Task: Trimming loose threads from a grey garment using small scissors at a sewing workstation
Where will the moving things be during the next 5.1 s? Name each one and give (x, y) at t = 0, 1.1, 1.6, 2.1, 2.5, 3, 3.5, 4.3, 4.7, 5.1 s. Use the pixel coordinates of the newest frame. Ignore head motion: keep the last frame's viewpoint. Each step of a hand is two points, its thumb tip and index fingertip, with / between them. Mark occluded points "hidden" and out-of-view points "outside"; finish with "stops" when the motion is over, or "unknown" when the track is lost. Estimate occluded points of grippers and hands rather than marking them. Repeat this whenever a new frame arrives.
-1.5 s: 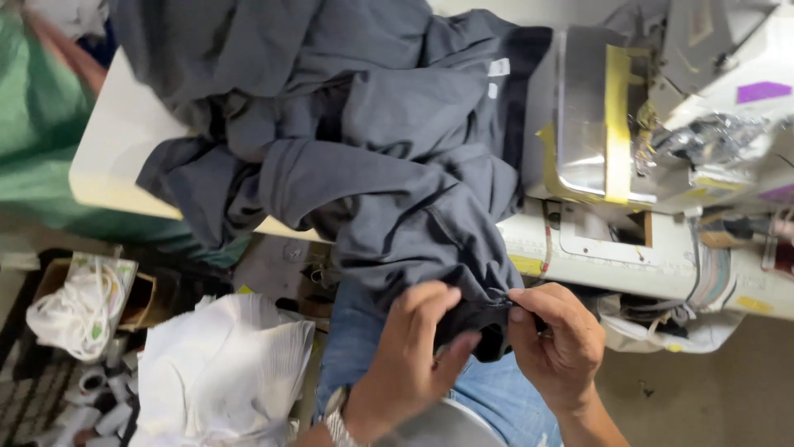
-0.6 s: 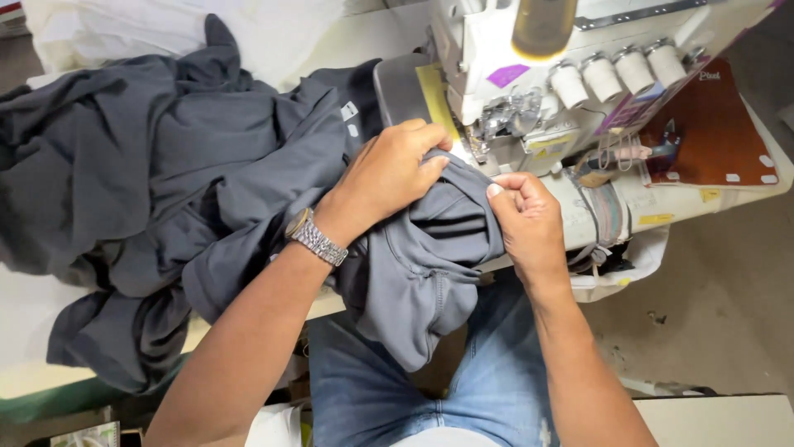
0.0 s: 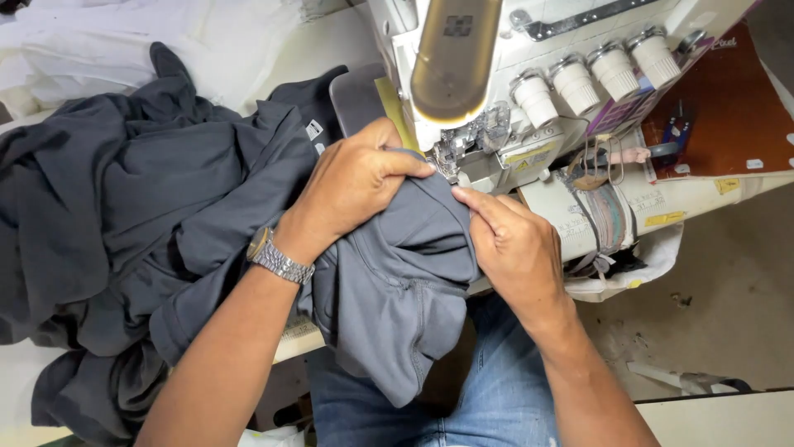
grey T-shirt: (366, 261) (379, 259) (384, 263) (391, 273) (387, 271) (380, 271) (355, 249) (315, 245) (291, 248) (304, 253)
left hand: (408, 167)/(426, 178) (395, 176)/(430, 176) (403, 196)/(427, 179) (421, 199)/(458, 198) (415, 189)/(448, 194) (414, 195)/(443, 195) (463, 306)/(442, 259) (452, 258)/(442, 258) (414, 195)/(418, 199) (391, 194)/(395, 201)
right hand: (481, 211)/(455, 194) (486, 205)/(464, 190) (486, 208)/(485, 188) (478, 219)/(466, 202) (477, 218)/(463, 201) (472, 212)/(460, 194) (477, 240)/(482, 206) (380, 350)/(369, 286) (405, 259)/(400, 241) (455, 196)/(452, 179)

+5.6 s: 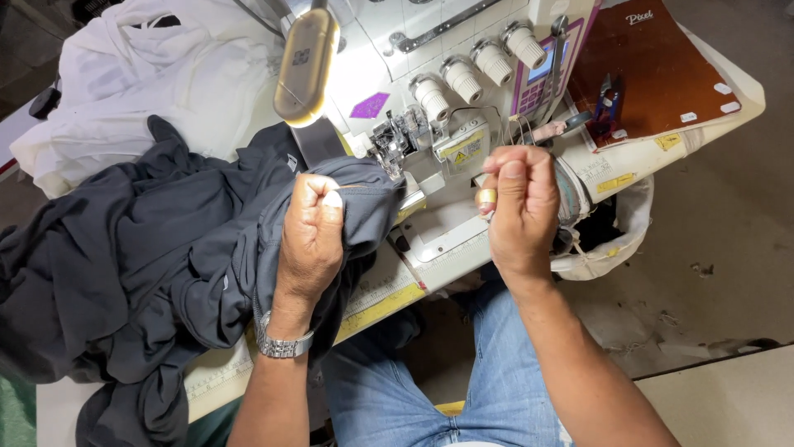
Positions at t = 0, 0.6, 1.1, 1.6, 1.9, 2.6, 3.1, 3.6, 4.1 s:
grey T-shirt: (267, 248) (292, 245) (277, 248) (269, 234) (248, 230) (256, 242) (248, 242) (271, 263) (276, 272)
left hand: (327, 190)/(336, 199) (423, 262)/(432, 257) (366, 221)/(371, 195) (358, 215)/(391, 193) (369, 217)/(372, 190) (363, 219)/(365, 196) (360, 194)/(364, 173) (308, 148)/(305, 136) (380, 250)/(388, 234)
right hand: (512, 159)/(494, 165) (419, 239)/(401, 236) (429, 269)/(424, 265) (428, 268)/(421, 269) (410, 232)/(402, 236) (428, 258)/(420, 256) (420, 232)/(398, 233) (365, 238)/(348, 241) (479, 206)/(467, 205)

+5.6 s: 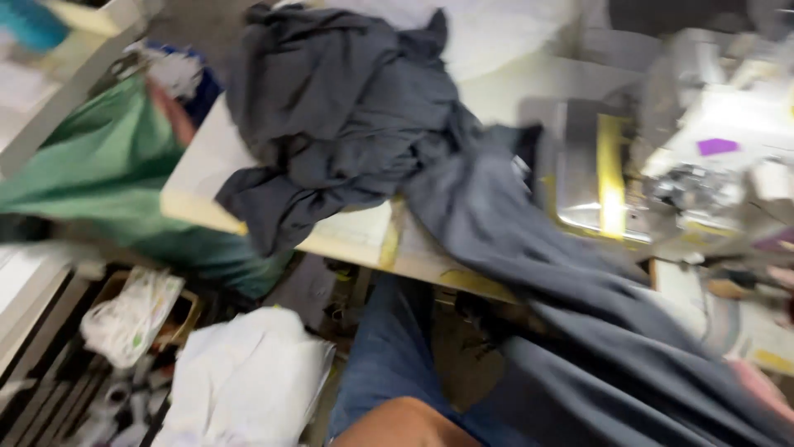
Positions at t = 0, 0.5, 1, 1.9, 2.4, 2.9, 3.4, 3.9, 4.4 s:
grey T-shirt: (577, 292) hidden hidden outside stops
grey T-shirt: (341, 93) (341, 93) (347, 8) (406, 203) (427, 168) (391, 147) (447, 167) (468, 199) (455, 176)
right hand: (572, 351)/(584, 315) (538, 327)/(543, 305) (551, 329)/(557, 305) (517, 310)/(522, 299) (573, 293)/(583, 280) (427, 221)/(457, 179) (618, 308)/(621, 286) (591, 339)/(584, 318) (497, 259)/(503, 253)

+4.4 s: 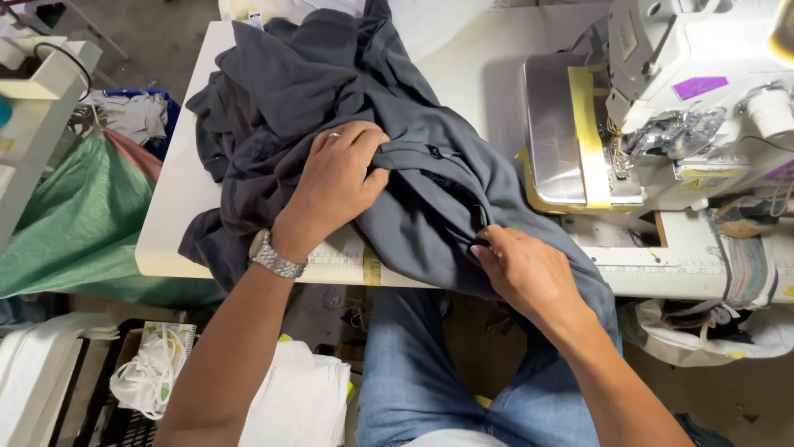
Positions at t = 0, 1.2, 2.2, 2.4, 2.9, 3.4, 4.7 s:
grey T-shirt: (409, 180) (385, 187) (401, 217) (402, 226) (401, 225) (412, 224) (390, 213)
left hand: (382, 169)/(388, 141) (456, 286)/(404, 239) (443, 260)/(439, 262) (448, 318)/(431, 306) (443, 303)/(444, 302) (447, 311)/(441, 306) (451, 301)/(444, 279)
right hand: (481, 252)/(487, 243) (429, 160)/(421, 142) (549, 312)/(563, 282) (547, 302)/(556, 270) (545, 301)/(549, 278) (550, 298)/(548, 279) (485, 283)/(475, 260)

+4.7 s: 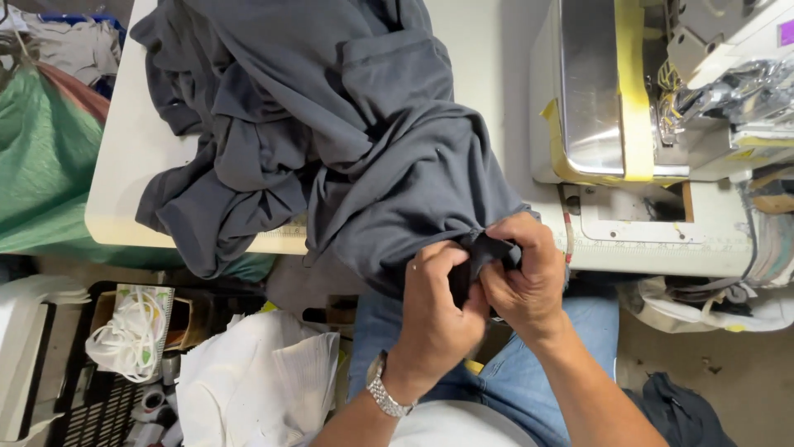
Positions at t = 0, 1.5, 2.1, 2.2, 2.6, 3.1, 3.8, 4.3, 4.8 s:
grey T-shirt: (397, 174) (409, 187) (439, 157) (452, 157) (443, 157) (446, 162) (463, 162) (455, 170) (451, 181)
left hand: (467, 278)/(462, 256) (404, 226)/(414, 237) (509, 222)/(528, 236) (517, 228)/(534, 244) (514, 271)/(512, 267) (538, 254)/(539, 254) (536, 272)/(535, 268) (533, 278)/(547, 276) (503, 290)/(530, 304)
right hand: (504, 257)/(496, 232) (541, 252)/(522, 259) (620, 256)/(625, 223) (619, 254)/(620, 223) (552, 241)/(551, 237) (577, 272)/(571, 273) (649, 281)/(642, 275) outside (741, 326)/(734, 326)

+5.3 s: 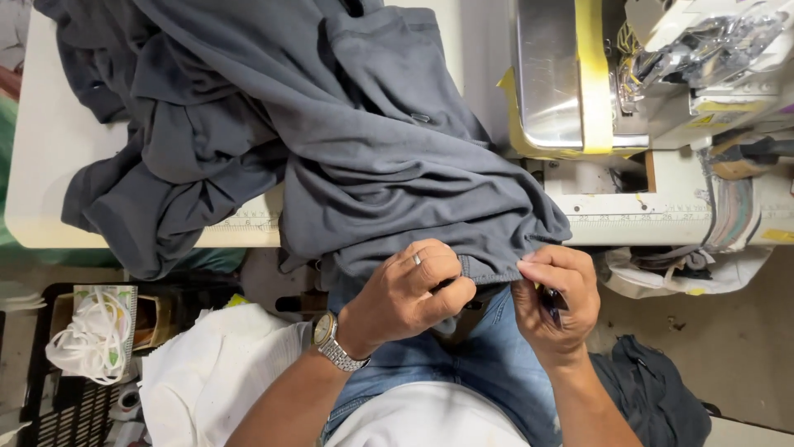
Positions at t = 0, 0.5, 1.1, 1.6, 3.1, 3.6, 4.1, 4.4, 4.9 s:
grey T-shirt: (397, 161) (395, 163) (389, 155) (405, 147) (394, 150) stops
small purple thread scissors: (553, 302) (567, 296) (594, 287) (653, 233) (568, 253) (570, 249) (567, 243) (568, 248) (576, 248)
left hand: (463, 281)/(470, 288) (478, 265)/(479, 276) (502, 251)/(508, 250) (546, 232)/(557, 230) (523, 217)/(530, 230) (514, 221)/(519, 222) (496, 247)/(498, 243) (483, 240)/(488, 243) (490, 244)/(495, 247)
right hand: (519, 266)/(521, 265) (523, 263)/(530, 266) (544, 260)/(556, 262) (594, 223)/(589, 225) (557, 258)/(542, 241) (533, 258)/(546, 201) (529, 246)/(523, 246) (524, 244)/(516, 258) (533, 247)/(523, 259)

